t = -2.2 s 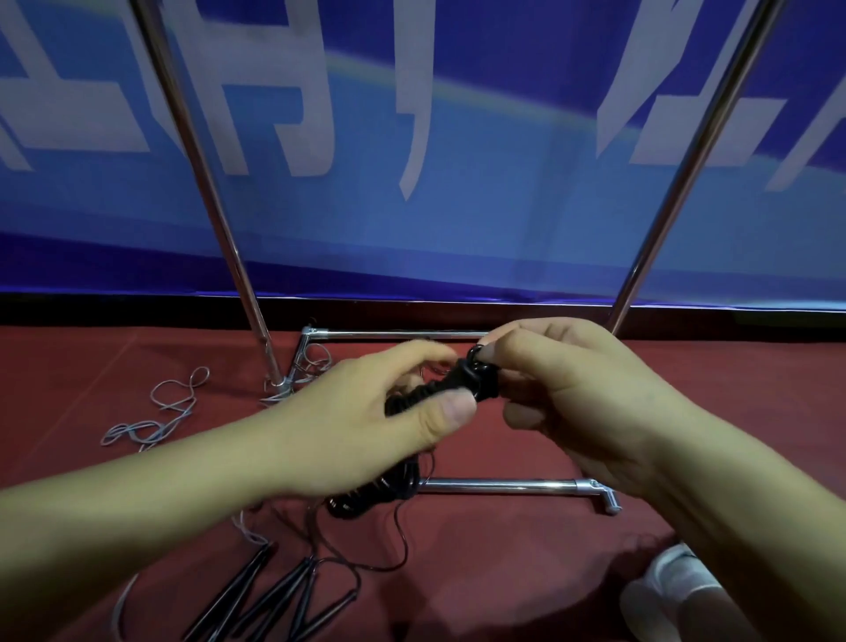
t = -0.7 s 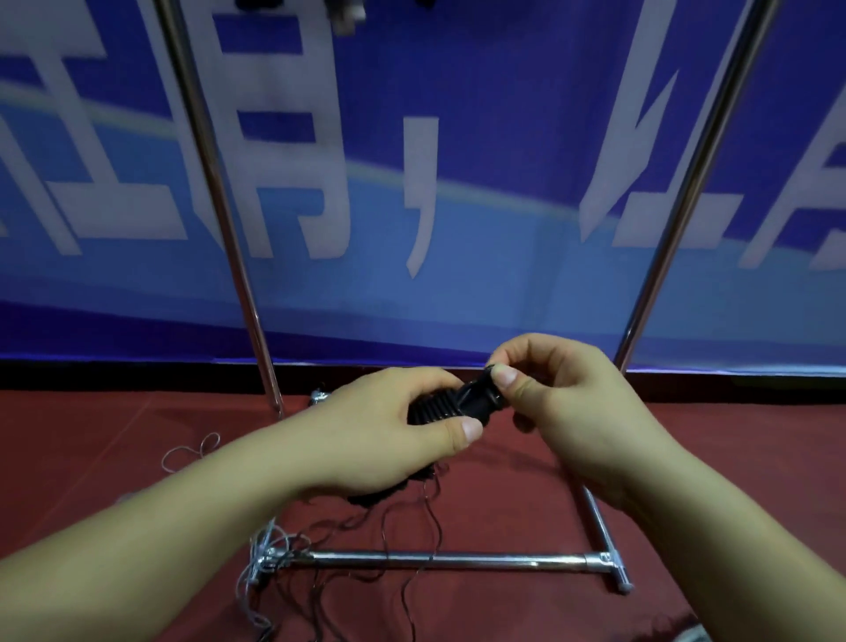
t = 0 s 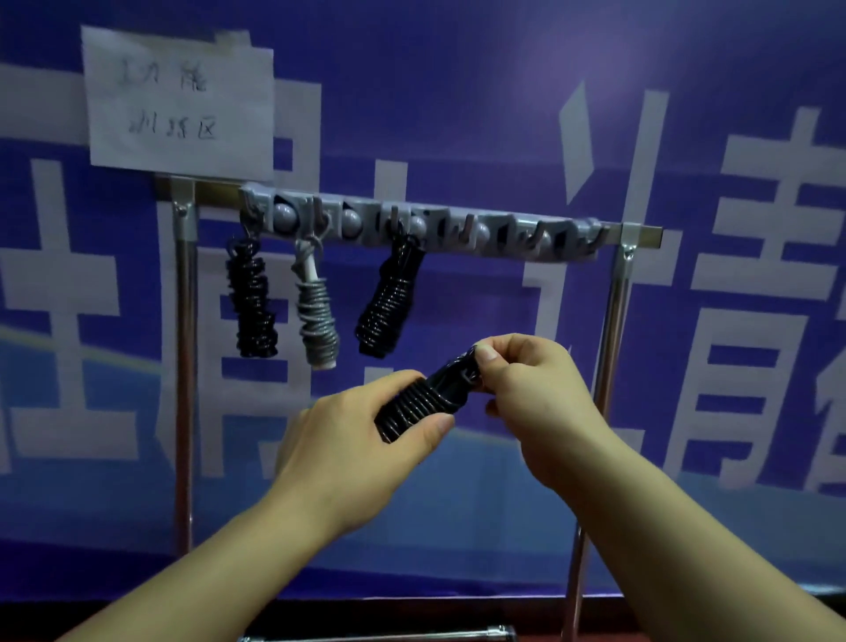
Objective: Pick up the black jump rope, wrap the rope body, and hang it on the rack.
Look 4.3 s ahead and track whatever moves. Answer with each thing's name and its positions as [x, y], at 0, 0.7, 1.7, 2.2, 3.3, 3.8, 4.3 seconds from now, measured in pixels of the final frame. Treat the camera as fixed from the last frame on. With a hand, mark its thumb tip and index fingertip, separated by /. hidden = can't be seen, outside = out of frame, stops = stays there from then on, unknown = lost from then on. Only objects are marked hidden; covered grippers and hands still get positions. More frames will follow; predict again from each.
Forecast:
black jump rope: [423, 398] [438, 309] [445, 271] [449, 266] [464, 297] stops
left hand: [454, 414]/[435, 378] [470, 289]/[457, 298] [468, 239]/[441, 266] [464, 237]/[440, 261] [409, 497]/[383, 459] outside outside
right hand: [480, 344]/[467, 358] [494, 245]/[484, 260] [480, 209]/[484, 212] [475, 215]/[472, 219] [455, 436]/[453, 451] outside outside

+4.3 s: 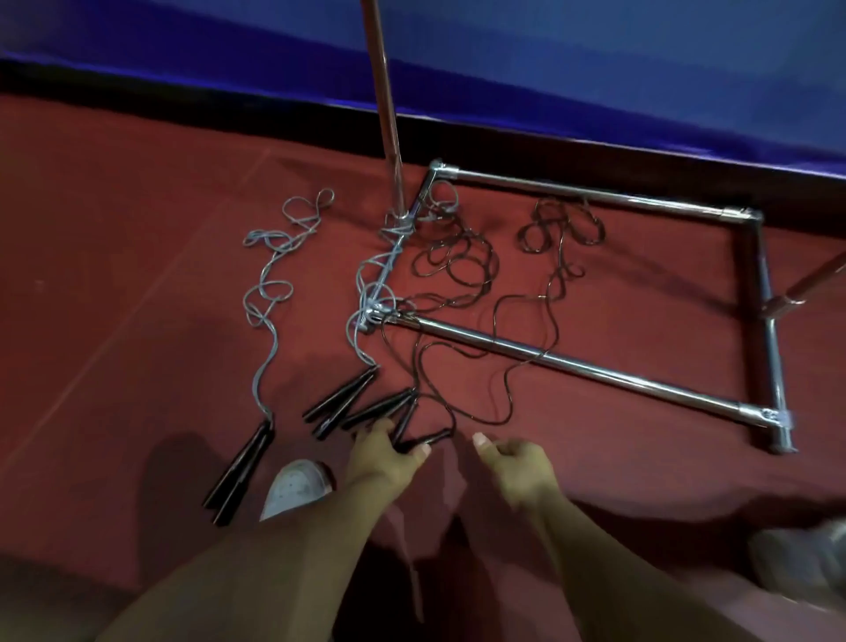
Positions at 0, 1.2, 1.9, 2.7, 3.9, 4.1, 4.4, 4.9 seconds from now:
black jump rope: [412, 436] outside outside [743, 9] outside outside [709, 100] [694, 97]
left hand: [436, 446]/[405, 435] [619, 71]/[594, 99] outside/[608, 33] outside/[712, 23] outside/[551, 43] [593, 19]/[587, 84] [759, 79]/[611, 220] outside/[727, 153]
right hand: [476, 434]/[485, 470] outside/[746, 157] outside outside/[817, 59] [685, 188]/[673, 222] [690, 190]/[763, 244] outside/[723, 77] outside/[784, 110]

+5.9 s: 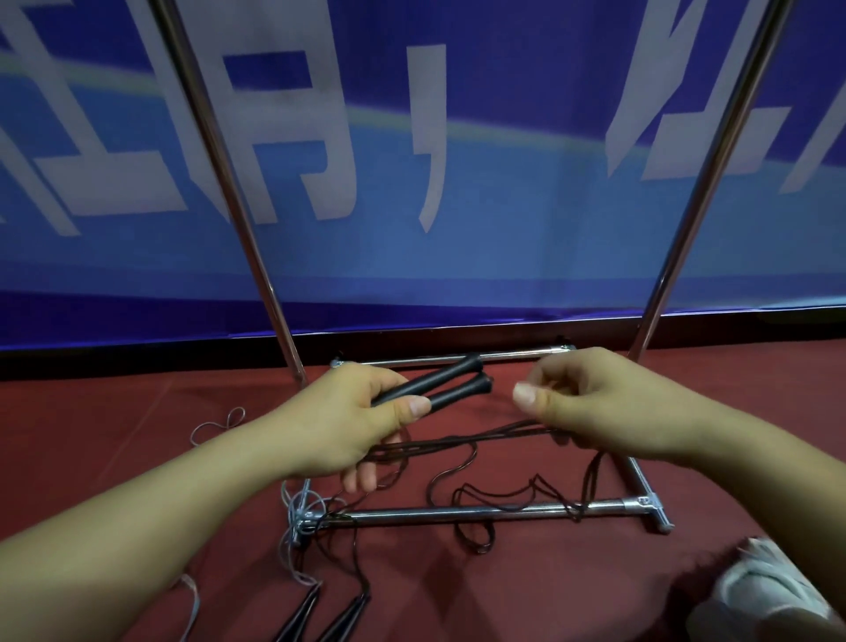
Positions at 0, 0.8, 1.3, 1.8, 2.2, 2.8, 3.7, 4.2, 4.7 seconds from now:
black jump rope: [416, 393] [404, 391] [400, 370] [429, 391] [448, 425] [386, 353] [427, 344] [455, 409] [487, 381]
left hand: [425, 402]/[416, 415] [407, 398]/[405, 413] [407, 367]/[408, 383] [428, 389]/[427, 411] [446, 430]/[443, 444] [391, 359]/[395, 373] [430, 347]/[436, 357] [455, 418]/[452, 429] [485, 400]/[507, 389]
right hand: [514, 391]/[529, 414] [541, 365]/[570, 391] [539, 306]/[544, 314] [557, 338]/[561, 352] [549, 340]/[557, 342] [475, 407]/[471, 423] [545, 282]/[526, 316] [528, 318]/[526, 345] [529, 310]/[530, 330]

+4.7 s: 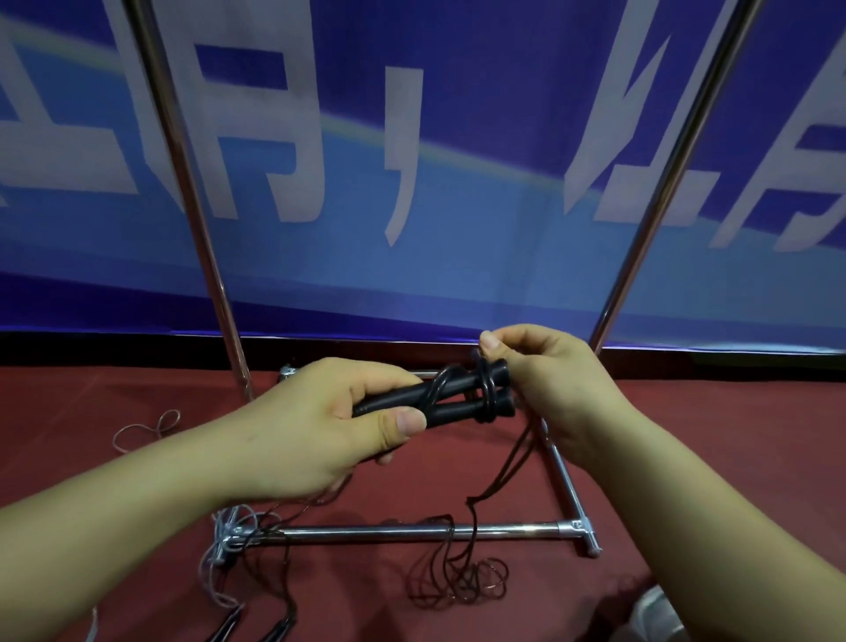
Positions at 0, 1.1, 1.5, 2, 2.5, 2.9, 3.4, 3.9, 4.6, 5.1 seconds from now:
black jump rope: [430, 398] [364, 373] [396, 456] [417, 450] [419, 385] [389, 358] [368, 367] [351, 393] [378, 462] [372, 456]
left hand: [423, 417]/[447, 407] [366, 381]/[370, 381] [394, 469]/[371, 469] [410, 460]/[406, 470] [411, 384]/[428, 400] [384, 360]/[389, 391] [372, 374]/[373, 377] [358, 393]/[357, 382] [380, 470]/[368, 471] [368, 455]/[364, 472]
right hand: [477, 332]/[477, 351] [439, 396]/[451, 428] [440, 398]/[464, 430] [451, 386]/[461, 415] [453, 388]/[448, 423] [421, 407]/[405, 411] [403, 447]/[389, 439] [403, 443]/[399, 461] [457, 382]/[459, 408] [499, 380]/[504, 392]

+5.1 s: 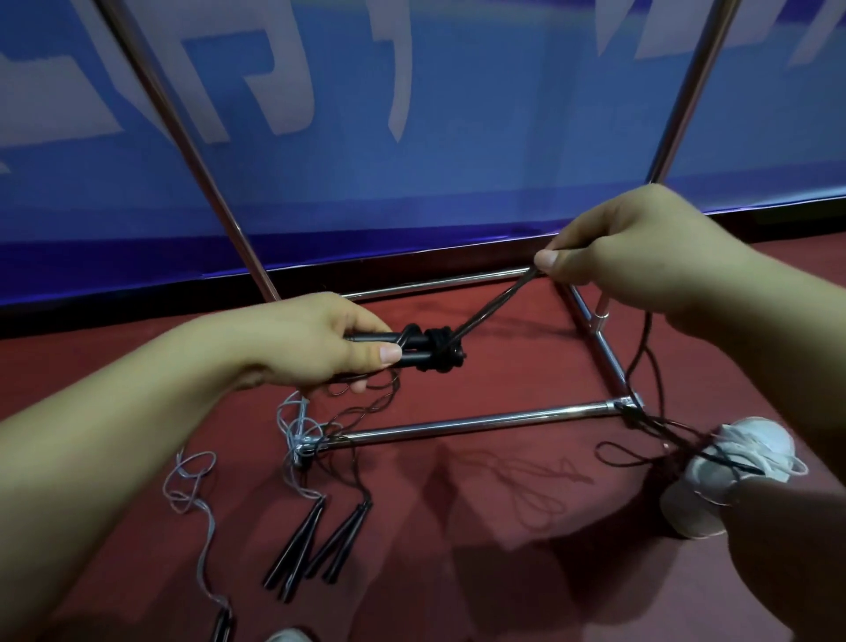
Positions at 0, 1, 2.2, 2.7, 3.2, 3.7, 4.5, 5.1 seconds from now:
black jump rope: [407, 348] [474, 274] [436, 343] [472, 361] [484, 293] [439, 266] [421, 300] [474, 371]
left hand: [404, 349]/[403, 365] [465, 291]/[492, 259] [430, 356]/[434, 352] [464, 377]/[477, 356] [475, 304]/[499, 291] [435, 273]/[445, 306] [420, 311]/[398, 321] [467, 385]/[441, 386]
right hand: [533, 250]/[541, 263] [496, 310]/[486, 307] [474, 301]/[482, 333] [489, 303]/[499, 292] [514, 298]/[488, 279] [454, 327]/[430, 316] [462, 334]/[453, 363] [480, 318]/[487, 328]

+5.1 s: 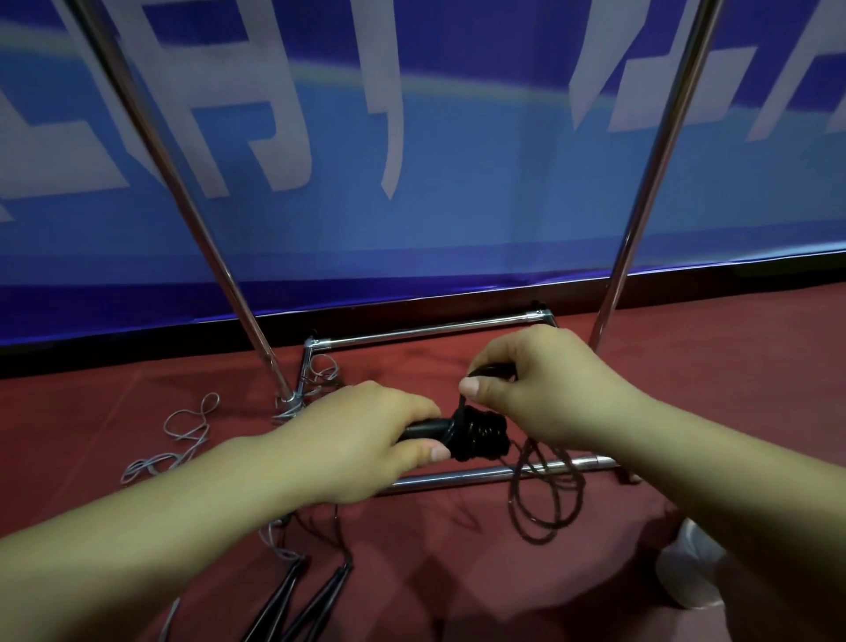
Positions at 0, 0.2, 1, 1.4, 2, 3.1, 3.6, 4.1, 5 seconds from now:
black jump rope: [453, 433] [467, 435] [447, 360] [408, 311] [401, 320] [420, 409] [480, 478] [461, 390] [384, 347]
left hand: [447, 448]/[420, 448] [461, 452]/[435, 449] [437, 375]/[452, 374] [410, 323]/[415, 339] [404, 326]/[398, 340] [416, 413]/[420, 418] unknown
right hand: [459, 380]/[467, 390] [473, 381]/[486, 376] [476, 370]/[461, 370] [430, 380]/[413, 394] [450, 397]/[425, 390] [472, 343]/[497, 338] [472, 369]/[502, 358] [490, 379]/[480, 388] [401, 416]/[411, 422]

